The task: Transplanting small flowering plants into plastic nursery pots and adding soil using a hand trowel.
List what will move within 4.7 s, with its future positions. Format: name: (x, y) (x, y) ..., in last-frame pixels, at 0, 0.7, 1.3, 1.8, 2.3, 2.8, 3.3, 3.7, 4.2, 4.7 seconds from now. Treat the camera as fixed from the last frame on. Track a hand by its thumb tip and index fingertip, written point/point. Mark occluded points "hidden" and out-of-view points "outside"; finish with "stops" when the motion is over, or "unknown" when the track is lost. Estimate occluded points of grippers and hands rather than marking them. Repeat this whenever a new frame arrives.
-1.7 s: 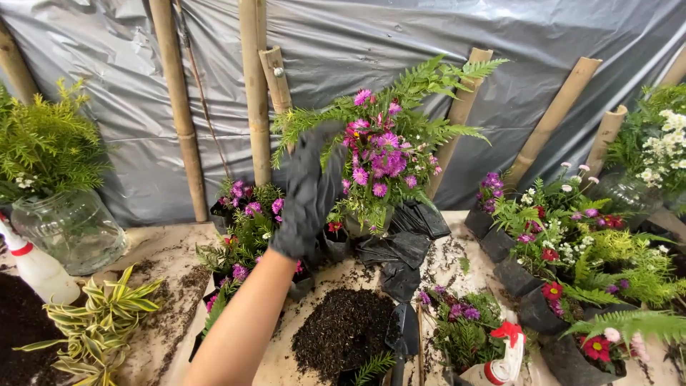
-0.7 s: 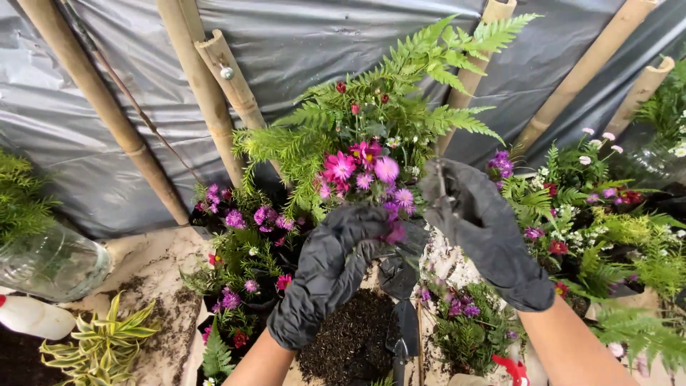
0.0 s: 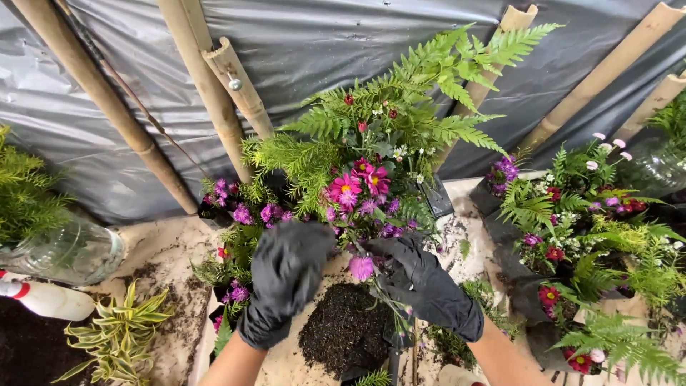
metal scissors with black handles: (367, 257) (364, 265) (408, 193) (396, 177) (404, 185) (412, 193) (420, 200) (528, 249) (405, 342) (410, 350)
magenta daisy cutting: (345, 189) (383, 186) hidden hidden hidden (341, 189) (296, 196) (290, 288) (327, 360) (352, 376)
left hand: (312, 260)/(312, 230) (373, 183)/(378, 173) (368, 191)/(357, 194) (346, 216)/(344, 185) (326, 197)/(315, 169) (297, 183)/(294, 163) (266, 194)/(278, 178) (289, 280)/(293, 267) (329, 358)/(332, 343) (348, 378)/(348, 362)
right hand: (378, 284)/(366, 247) (372, 286)/(363, 244) (426, 219)/(417, 180) (410, 173)/(410, 191) (455, 172)/(429, 157) (425, 193)/(410, 176) (430, 223)/(426, 176) (519, 261)/(546, 221) (403, 359)/(417, 335) (405, 364)/(418, 346)

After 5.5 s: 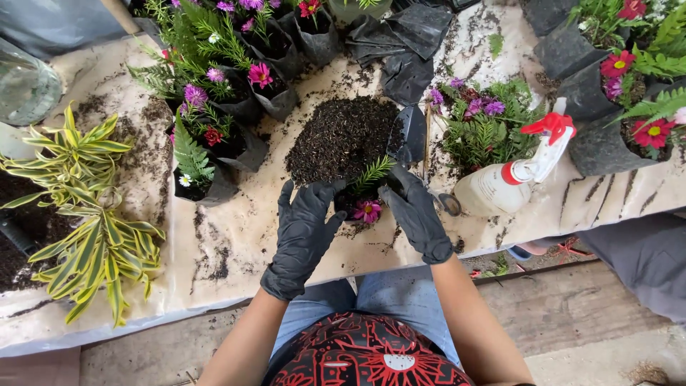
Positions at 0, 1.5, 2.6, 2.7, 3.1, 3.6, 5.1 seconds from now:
magenta daisy cutting: (368, 210) (357, 193) (347, 198) (353, 193) (362, 191) (353, 201) (351, 200)
left hand: (343, 211)/(341, 184) (353, 215)/(346, 178) (346, 194)/(322, 171) (343, 196)/(316, 170) (338, 194)/(317, 165) (353, 210)/(341, 186) (343, 206)/(349, 189)
right hand: (376, 186)/(383, 167) (365, 194)/(370, 170) (340, 189)/(352, 171) (347, 186)/(360, 174) (366, 193)/(377, 177) (361, 201)/(362, 183) (370, 205)/(372, 179)

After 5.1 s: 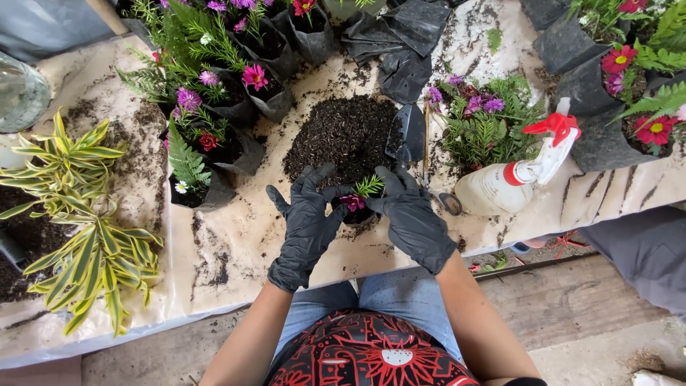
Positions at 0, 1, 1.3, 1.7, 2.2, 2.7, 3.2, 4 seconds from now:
metal scissors with black handles: (437, 196) (429, 199) (433, 193) (449, 208) stops
black hand trowel: (406, 142) (406, 142) (406, 142) (408, 144) (412, 154) (428, 189) (416, 193) (423, 206)
left hand: (345, 209)/(350, 191) (344, 217)/(339, 178) (361, 215)/(357, 166) (369, 205)/(366, 171) (363, 203)/(359, 173) (366, 205)/(356, 172) (362, 210)/(350, 177) (364, 210)/(356, 180)
right hand: (371, 207)/(373, 181) (429, 211)/(436, 194) (416, 219)/(438, 194) (381, 203)/(399, 168) (414, 200)/(418, 184) (443, 223)/(452, 207) (456, 240)/(467, 219) (474, 221)/(464, 215)

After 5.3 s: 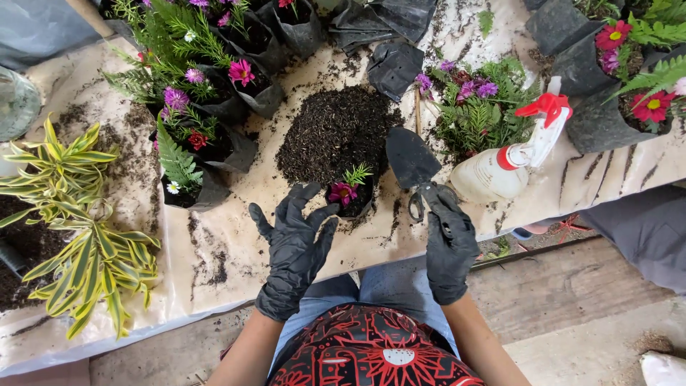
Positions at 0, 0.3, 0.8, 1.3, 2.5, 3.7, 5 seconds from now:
black hand trowel: (417, 168) (403, 165) (398, 152) (398, 152) (398, 152) (398, 152) (416, 170)
left hand: (335, 220)/(336, 213) (346, 217)/(340, 208) (349, 214)/(335, 191) (345, 218)/(343, 201) (359, 221)/(345, 189) (351, 206)/(322, 186) (373, 224)/(329, 190)
right hand: (428, 206)/(434, 197) (413, 210)/(414, 191) (380, 208)/(359, 181) (364, 192)/(375, 161) (347, 200)/(367, 170) (366, 181)/(373, 162) (431, 202)/(447, 191)

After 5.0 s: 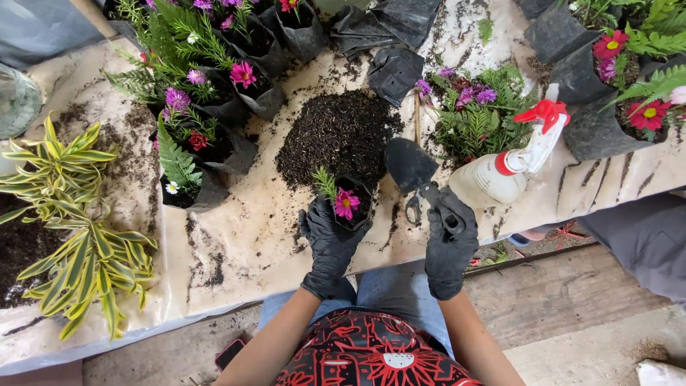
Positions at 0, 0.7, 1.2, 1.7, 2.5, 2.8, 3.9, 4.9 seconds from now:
black hand trowel: (416, 175) (404, 178) (414, 186) (431, 232) (393, 224) (381, 224) (382, 215) (399, 178)
left hand: (372, 229)/(328, 194) (347, 208)/(331, 186) (348, 197)/(328, 178) (346, 194)/(339, 182) (359, 197)/(349, 186) (357, 196)/(348, 187) (348, 195)/(339, 177) (349, 233)/(346, 219)
right hand: (430, 207)/(446, 197) (442, 206)/(453, 199) (460, 219)/(473, 209) (502, 267)/(511, 245) (413, 231)/(425, 216) (395, 223)/(414, 205) (389, 229)/(399, 210) (398, 224)/(403, 201)

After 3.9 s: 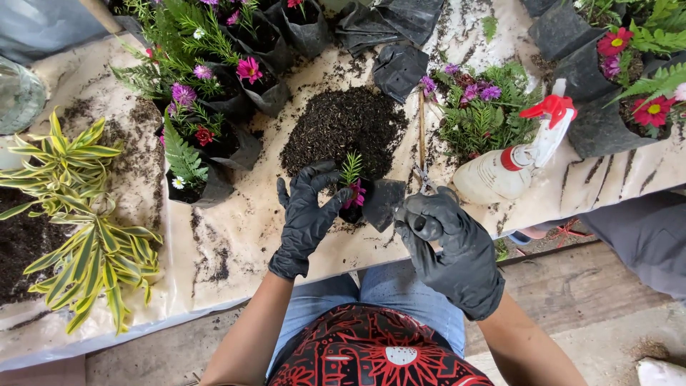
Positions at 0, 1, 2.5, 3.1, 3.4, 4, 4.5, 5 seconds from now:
black hand trowel: (390, 207) (403, 173) (405, 173) (419, 174) (412, 188) (401, 178) (417, 185) (405, 197)
left hand: (353, 189)/(345, 171) (354, 228)/(351, 214) (341, 212)/(318, 178) (352, 195)/(334, 168) (351, 196)/(337, 170) (354, 201)/(340, 171) stops
right hand: (395, 222)/(406, 203) (402, 220)/(407, 196) (403, 228)/(417, 195) (419, 199)/(434, 187) (429, 214)/(444, 207) (433, 203)/(442, 193) (467, 216)/(473, 206) (444, 225)/(474, 207)

